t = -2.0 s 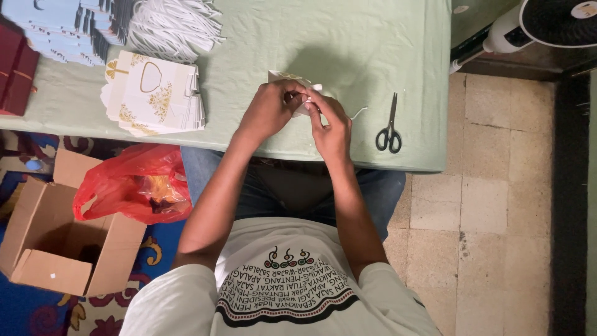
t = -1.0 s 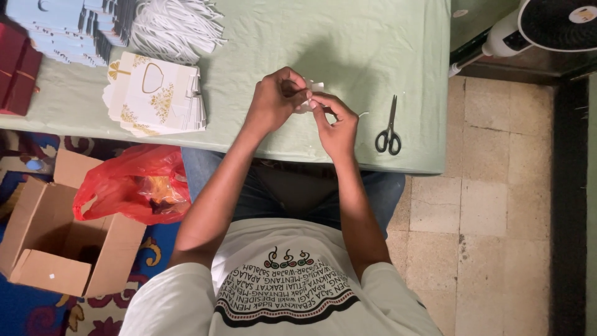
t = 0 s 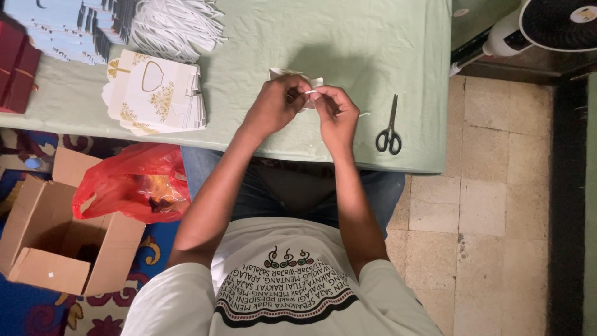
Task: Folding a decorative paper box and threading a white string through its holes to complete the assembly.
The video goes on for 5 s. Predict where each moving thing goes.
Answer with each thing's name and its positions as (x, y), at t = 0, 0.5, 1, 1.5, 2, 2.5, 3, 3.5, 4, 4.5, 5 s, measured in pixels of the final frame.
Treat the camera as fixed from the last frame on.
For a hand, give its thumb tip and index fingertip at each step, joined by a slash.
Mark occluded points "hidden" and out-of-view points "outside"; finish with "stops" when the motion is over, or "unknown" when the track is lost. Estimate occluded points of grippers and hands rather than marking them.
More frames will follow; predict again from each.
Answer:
left hand: (306, 98)/(309, 91) (306, 89)/(308, 85) (309, 93)/(311, 82) (306, 99)/(310, 83) (299, 91)/(302, 82) (304, 93)/(303, 87) (305, 88)/(296, 88) (306, 100)/(294, 86) (307, 95)/(295, 87) (307, 91)/(283, 81) (300, 90)/(285, 79)
right hand: (315, 94)/(317, 88) (312, 99)/(313, 93) (309, 98)/(311, 81) (310, 93)/(310, 86) (311, 96)/(308, 97) (312, 96)/(309, 95) (311, 100)/(308, 96) (313, 95)/(308, 90) (311, 93)/(312, 88) (310, 95)/(321, 95) (310, 93)/(311, 89)

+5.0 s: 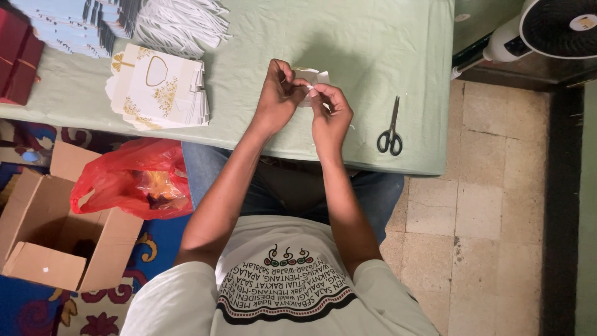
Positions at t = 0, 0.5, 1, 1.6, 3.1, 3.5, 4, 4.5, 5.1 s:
left hand: (304, 89)/(290, 78) (305, 88)/(297, 81) (305, 88)/(294, 79) (306, 90)/(295, 77) (311, 91)/(306, 75) (302, 92)/(306, 81) (304, 95)/(306, 82) (315, 96)/(310, 90) (313, 97)/(316, 89)
right hand: (314, 92)/(315, 88) (317, 90)/(315, 86) (318, 91)/(314, 91) (319, 92)/(315, 87) (319, 93)/(323, 90) (327, 92)/(327, 89) (321, 89)/(323, 71) (317, 92)/(316, 83) (330, 90)/(321, 87)

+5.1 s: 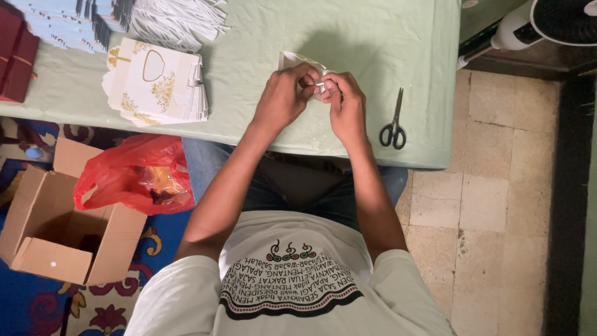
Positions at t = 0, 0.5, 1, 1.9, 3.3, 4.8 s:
white and gold paper box: (304, 72) (305, 73) (306, 75) (309, 73) (305, 79) (317, 74)
white string: (320, 85) (319, 86) (329, 100) (330, 101) (385, 99) (351, 97)
left hand: (314, 89)/(317, 81) (310, 84)/(315, 86) (306, 85)/(317, 82) (309, 81)/(315, 62) (308, 84)/(304, 99) (307, 94)/(301, 90)
right hand: (332, 83)/(323, 80) (331, 84)/(325, 83) (328, 83)/(327, 82) (333, 100)/(341, 73) (404, 123)/(423, 101) (383, 120)/(372, 108)

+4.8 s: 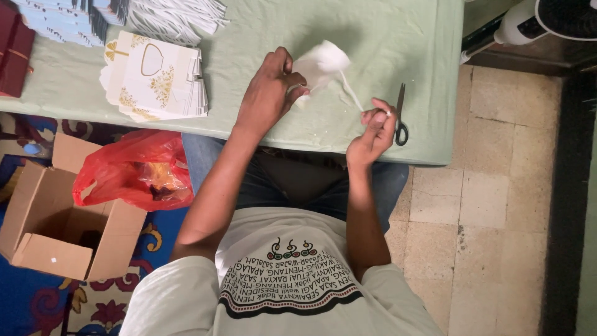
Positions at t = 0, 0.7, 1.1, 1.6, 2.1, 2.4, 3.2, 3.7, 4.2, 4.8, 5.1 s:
white and gold paper box: (317, 69) (313, 99) (315, 99) (315, 98) (313, 98) (311, 96) (311, 96) (311, 96) (311, 97) (315, 95) (316, 95)
white string: (352, 93) (328, 87) (325, 82) stops
left hand: (307, 90)/(301, 86) (312, 88)/(311, 94) (309, 89)/(311, 93) (307, 89)/(309, 92) (305, 86)/(308, 93) (292, 87)/(308, 84) (297, 98)/(309, 89) (298, 97)/(311, 87) (307, 105)/(311, 89) (314, 102)/(300, 90) (308, 102)/(301, 93)
right hand: (384, 117)/(373, 104) (322, 109)/(322, 102) (332, 101)/(328, 100) (324, 103)/(323, 102) (319, 101)/(321, 99) (317, 101)/(321, 100) (320, 98)/(319, 95) (317, 99)/(321, 100) (315, 100)/(317, 99) (322, 101)/(324, 93) (325, 102)/(322, 100)

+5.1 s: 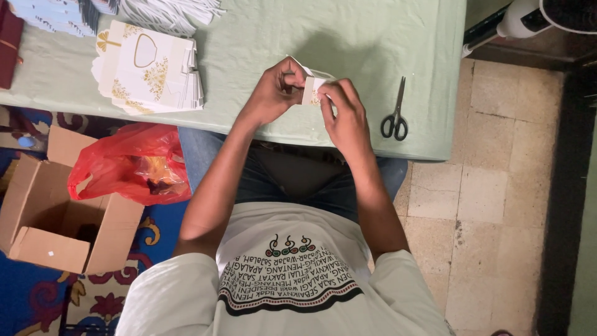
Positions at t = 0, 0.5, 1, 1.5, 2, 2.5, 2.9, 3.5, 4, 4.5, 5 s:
white and gold paper box: (314, 88) (313, 89) (317, 80) (293, 80) (288, 80) (288, 80) (305, 82) (311, 86) (310, 84) (310, 86) (309, 91)
white string: (324, 74) (323, 75) (321, 70) (317, 86) (314, 98) (326, 65) (319, 100) (319, 101) (320, 93) (317, 93) (314, 102)
left hand: (305, 94)/(299, 85) (309, 98)/(302, 83) (314, 88)/(297, 73) (307, 95)/(304, 83) (300, 108)/(299, 94) (298, 105)/(301, 90) (314, 99)/(307, 84) (316, 101)/(310, 84) (319, 89)/(322, 93) (314, 84)/(317, 88) (307, 100)/(310, 100)
right hand: (323, 95)/(320, 93) (322, 96)/(326, 96) (321, 97)/(324, 85) (326, 94)/(319, 90) (319, 97)/(315, 100) (335, 85)/(344, 78) (321, 102)/(324, 106) (317, 101)/(319, 98) (314, 98)/(318, 92) (319, 100)/(317, 93) (313, 107)/(318, 94)

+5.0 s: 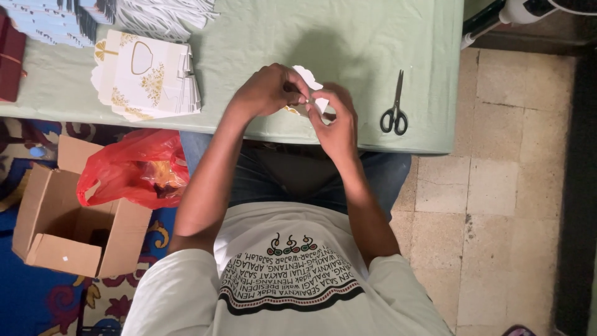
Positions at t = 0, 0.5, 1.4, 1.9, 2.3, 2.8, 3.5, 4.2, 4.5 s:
white and gold paper box: (304, 90) (302, 95) (297, 97) (311, 83) (304, 85) (302, 77) (300, 73) stops
white string: (310, 100) (314, 95) (319, 88) (315, 80) (312, 74) (303, 85) (310, 77) stops
left hand: (303, 99)/(306, 98) (303, 107)/(307, 107) (308, 110)/(312, 107) (307, 80)/(310, 74) (308, 77)/(307, 71) (302, 86)/(300, 80) (308, 83)/(308, 79) (313, 80)/(312, 74) (315, 77)/(317, 73)
right hand: (309, 105)/(313, 92) (315, 92)/(313, 90) (318, 89)/(318, 82) (323, 94)/(317, 88) (311, 90)/(310, 82) (304, 90)/(302, 81) (316, 83)/(316, 83) (313, 88)/(312, 85) (309, 79)/(310, 81)

